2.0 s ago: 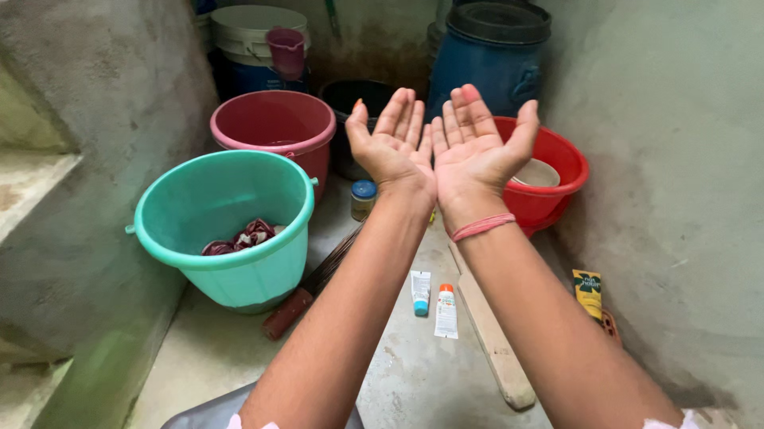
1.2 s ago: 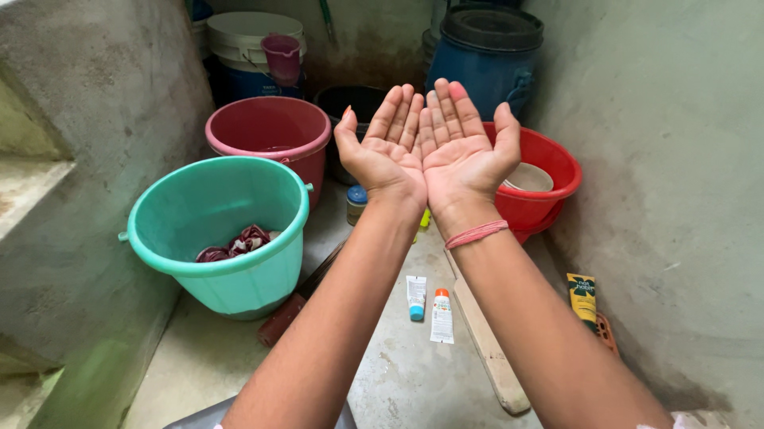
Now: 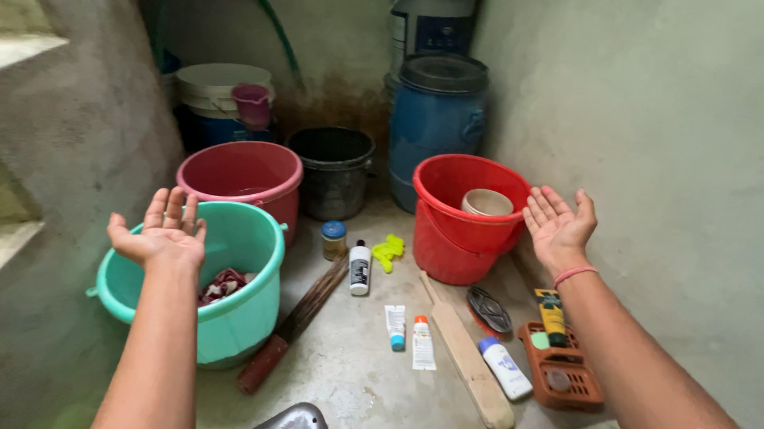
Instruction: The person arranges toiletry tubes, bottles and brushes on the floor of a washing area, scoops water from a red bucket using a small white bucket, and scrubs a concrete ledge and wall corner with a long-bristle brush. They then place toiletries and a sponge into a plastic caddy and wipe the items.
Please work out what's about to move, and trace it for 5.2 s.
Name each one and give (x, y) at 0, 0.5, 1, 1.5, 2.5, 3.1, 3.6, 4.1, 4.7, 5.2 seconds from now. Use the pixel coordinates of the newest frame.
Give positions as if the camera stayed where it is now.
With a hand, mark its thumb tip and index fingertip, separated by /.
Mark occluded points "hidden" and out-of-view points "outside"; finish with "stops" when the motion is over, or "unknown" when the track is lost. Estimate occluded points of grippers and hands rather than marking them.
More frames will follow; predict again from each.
gray plastic stool: (295, 419) (295, 419) (295, 419) (295, 419) outside outside outside outside outside outside
left hand: (111, 210)/(165, 182) (197, 207)/(223, 216) (239, 182)/(261, 185) (303, 295)/(286, 233) outside outside outside/(231, 427) outside/(227, 398) outside (253, 403)/outside
right hand: (581, 191)/(542, 187) (705, 230)/(659, 232) (620, 247)/(623, 264) (432, 252)/(459, 236) outside outside outside outside outside outside/(350, 422)

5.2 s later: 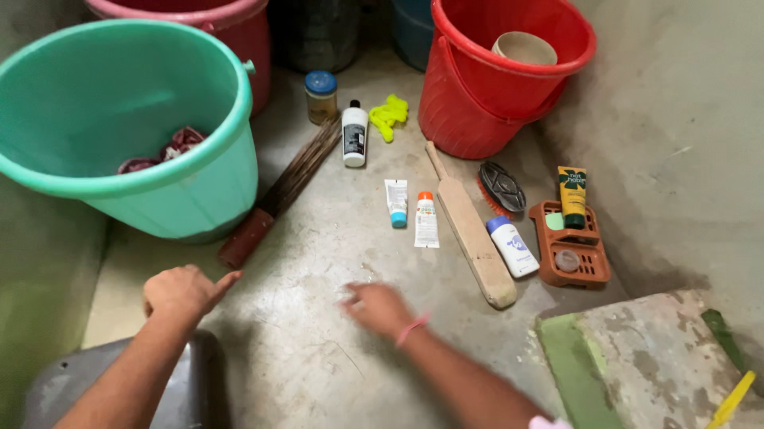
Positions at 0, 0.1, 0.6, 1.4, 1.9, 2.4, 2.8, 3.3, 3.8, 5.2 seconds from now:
white tube with blue cap: (396, 203) (396, 203) (396, 203) (396, 203) (396, 203) (388, 207) (394, 178) (373, 133) (385, 150) (357, 149)
white tube with orange cap: (426, 220) (426, 220) (426, 220) (426, 220) (426, 220) (420, 231) (426, 220) (413, 153) (411, 187) (392, 163)
wooden washing paddle: (472, 230) (472, 230) (472, 230) (472, 230) (472, 230) (472, 230) (472, 230) (472, 230) (472, 230) (453, 194)
left hand: (243, 275)/(195, 297) (253, 255)/(206, 277) (269, 218)/(229, 198) (291, 88)/(274, 24) (392, 257)/(410, 214) (369, 243)/(390, 238) (389, 206)/(386, 185) (364, 139)/(352, 135) (381, 170)/(381, 165) (352, 163)/(368, 155)
right hand: (341, 307)/(345, 291) (377, 276)/(381, 268) (398, 193)/(392, 174) (450, 238)/(443, 198) (461, 311)/(460, 244) (412, 280)/(409, 234) (404, 272)/(413, 241) (417, 158)/(418, 153) (415, 181)/(410, 159) (411, 175)/(421, 152)

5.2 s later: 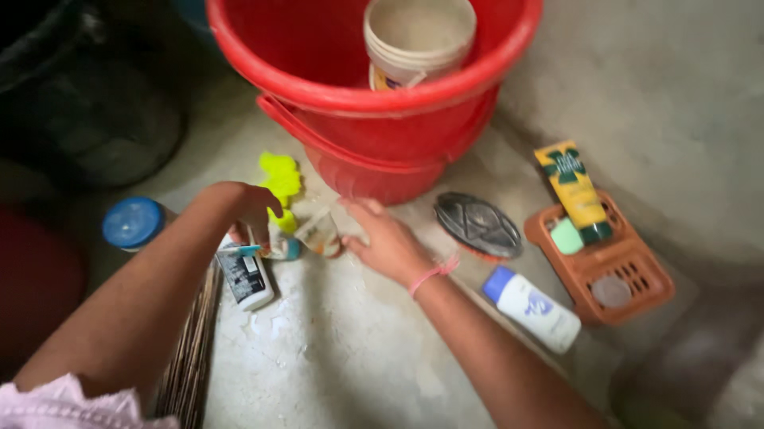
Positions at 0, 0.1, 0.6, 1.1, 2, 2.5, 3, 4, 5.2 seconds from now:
white tube with blue cap: (260, 248) (260, 253) (238, 208) stops
white tube with orange cap: (318, 228) (318, 228) (331, 232) (277, 271) stops
wooden washing paddle: (419, 278) (416, 276) (447, 297) (405, 308) (340, 273) (323, 267) (340, 288) stops
white bottle with purple-blue cap: (532, 309) (532, 309) (532, 309) (548, 324) (417, 289) stops
orange plastic soap caddy: (599, 260) (599, 260) (599, 260) (599, 260) (548, 231) (489, 232) (485, 244) stops
yellow toothbrush: outside outside outside outside outside outside outside outside (584, 219)
left hand: (266, 259)/(284, 222) (265, 266)/(279, 227) (310, 231)/(333, 180) (357, 306)/(410, 256) (327, 264)/(354, 244) (304, 263)/(331, 228) outside outside (475, 325)/(482, 336)
right hand: (348, 242)/(346, 204) (375, 249)/(374, 214) (433, 310)/(459, 265) (502, 300)/(544, 261) (533, 264)/(567, 236) (460, 276)/(484, 235) (643, 226)/(677, 233) outside (755, 282)/outside

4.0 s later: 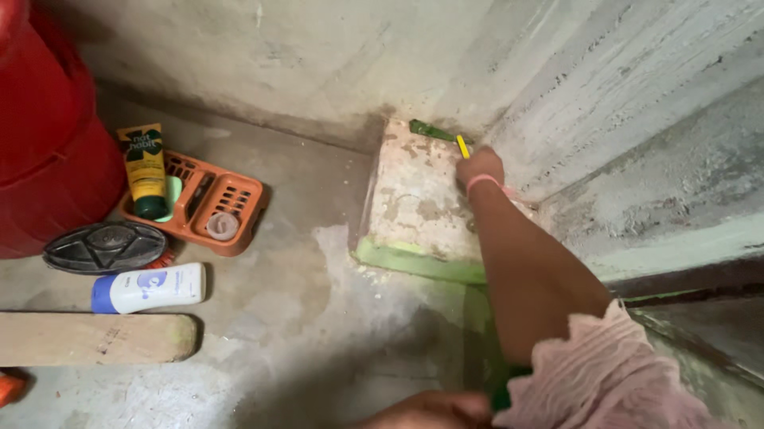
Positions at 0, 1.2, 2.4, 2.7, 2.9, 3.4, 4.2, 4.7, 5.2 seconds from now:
yellow toothbrush: (467, 155) (245, 150) stops
green aloe vera leaf: (434, 131) (412, 131) (210, 187) stops
red plastic bucket: (42, 131) (42, 131) (42, 131) (42, 131) (42, 131) (42, 131) outside outside outside
left hand: (456, 395)/(482, 392) (252, 280)/(269, 283) (233, 203)/(228, 202) (118, 149)/(85, 137) outside outside (13, 199)/outside (71, 262)/(76, 243) (122, 302)/(120, 278)
right hand: (462, 157)/(475, 154) (410, 135)/(417, 128) (231, 182)/(215, 145) (172, 135)/(137, 68) (63, 127)/outside outside (56, 174)/outside (17, 149)/(63, 135) outside/(31, 128)

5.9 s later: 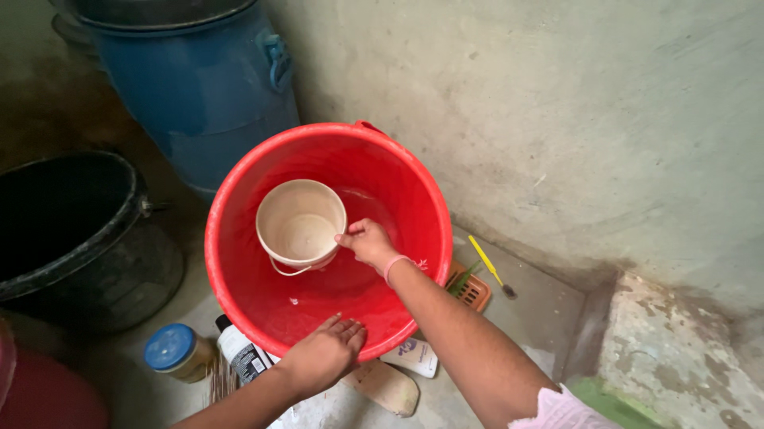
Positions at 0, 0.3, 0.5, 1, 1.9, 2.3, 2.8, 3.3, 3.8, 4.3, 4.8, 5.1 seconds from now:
red plastic bucket: (328, 242) (327, 239) (328, 242) (326, 241) (315, 202) (329, 187) stops
small white bucket: (302, 224) (304, 220) (312, 228) (355, 235) (352, 163) (503, 247) (517, 350) (524, 378) (537, 415) (537, 415) (504, 371) (511, 377)
left hand: (355, 362)/(359, 329) (346, 351)/(355, 327) (344, 350)/(355, 326) (345, 351)/(356, 326) (348, 262)/(334, 273) (352, 261)/(360, 199) (425, 297)/(448, 266) (483, 280)/(488, 257) (549, 221)/(530, 231) (510, 356)/(519, 352) (435, 343)/(412, 331) (445, 350)/(438, 352)
right hand: (326, 232)/(340, 225) (315, 227)/(321, 233) (321, 246)/(340, 221) (362, 281)/(356, 252) (409, 119)/(402, 134) (561, 187)/(560, 208) (552, 336)/(553, 347) (543, 341)/(551, 316) (528, 334)/(529, 314) (498, 397)/(498, 395) (483, 362)/(481, 357) (528, 338)/(530, 324)

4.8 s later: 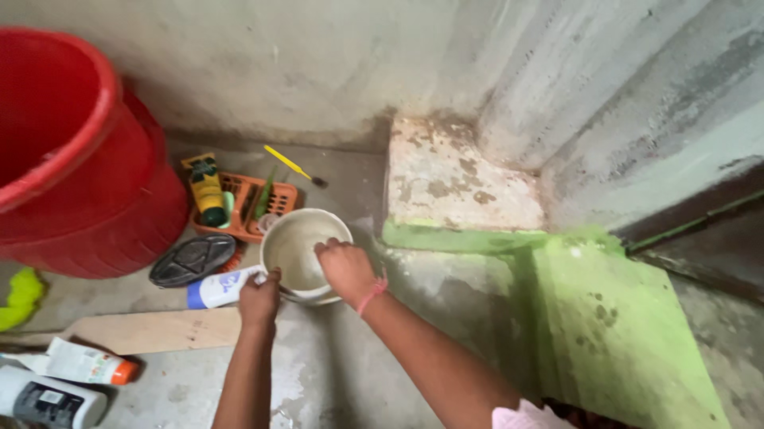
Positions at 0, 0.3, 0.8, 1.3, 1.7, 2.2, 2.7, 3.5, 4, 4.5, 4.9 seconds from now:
black scrub brush with orange bristles: (193, 261) (193, 261) (193, 261) (193, 261) (193, 261) (193, 261) (193, 261) (204, 258) (180, 254) (371, 165) (426, 197)
small white bucket: (306, 254) (316, 255) (347, 196) (349, 215) (370, 260) (334, 220) (319, 235) stops
left hand: (279, 262)/(257, 264) (290, 263)/(289, 268) (375, 176)/(344, 192) (316, 224)/(314, 235) (346, 256)/(324, 244) (311, 236)/(306, 234) (253, 249)/(253, 257) (191, 281)/(175, 240) (192, 274)/(147, 284) (375, 185)/(349, 166) (382, 242)/(362, 206)
right hand: (325, 255)/(322, 252) (352, 214)/(350, 202) (406, 170)/(395, 166) (378, 176)/(371, 163) (330, 248)/(322, 249) (430, 107)/(428, 114) (459, 124)/(451, 108) (404, 207)/(401, 197) (370, 196)/(375, 185) (348, 150)/(381, 156) (408, 195)/(437, 176)

